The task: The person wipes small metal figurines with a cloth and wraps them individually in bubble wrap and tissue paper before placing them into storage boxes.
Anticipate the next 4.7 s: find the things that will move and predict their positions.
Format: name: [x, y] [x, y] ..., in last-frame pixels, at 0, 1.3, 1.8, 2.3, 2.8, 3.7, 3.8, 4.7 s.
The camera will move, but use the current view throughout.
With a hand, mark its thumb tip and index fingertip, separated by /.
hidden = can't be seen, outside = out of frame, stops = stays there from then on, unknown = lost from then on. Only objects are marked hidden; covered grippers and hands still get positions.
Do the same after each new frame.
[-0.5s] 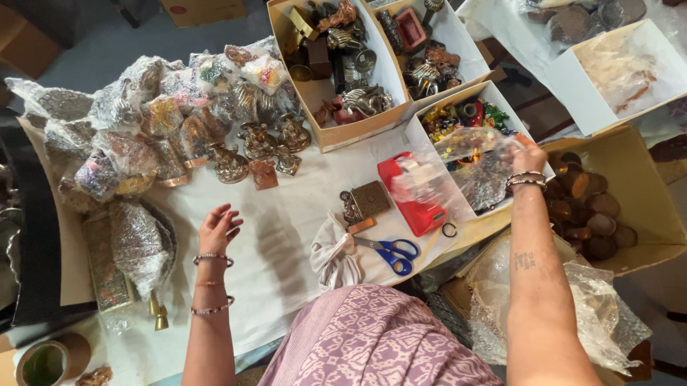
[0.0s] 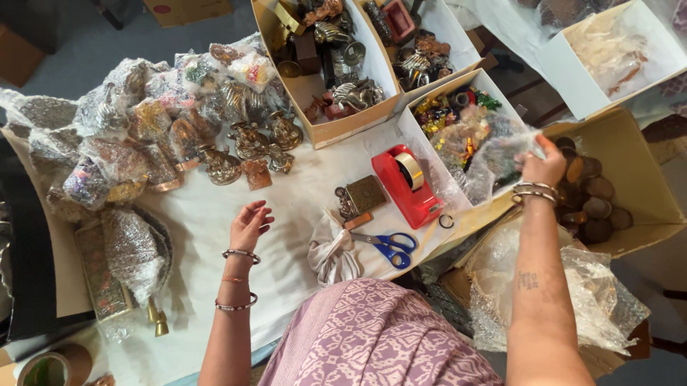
clear plastic sheet: [497, 161] [483, 219] [476, 229] stops
small bubble wrap piece: [472, 152] [472, 152] [469, 166] [473, 175] stops
silver metal figurine: [416, 71] [416, 71] [416, 71] [416, 71] [416, 71] [406, 55] [411, 53] [306, 226]
left hand: [262, 209]/[263, 203] [272, 234]/[272, 228] [264, 236]/[266, 233] [262, 237]/[260, 232] [266, 238]/[264, 231] [269, 237]/[269, 231] [268, 237]/[268, 231] [259, 243]/[259, 240]
right hand: [528, 156]/[536, 137] [508, 218]/[498, 207] [478, 170]/[497, 151] [508, 192]/[498, 179] [459, 99]/[461, 94] [406, 78]/[406, 70] [410, 81]/[414, 73] [307, 223]/[322, 214]

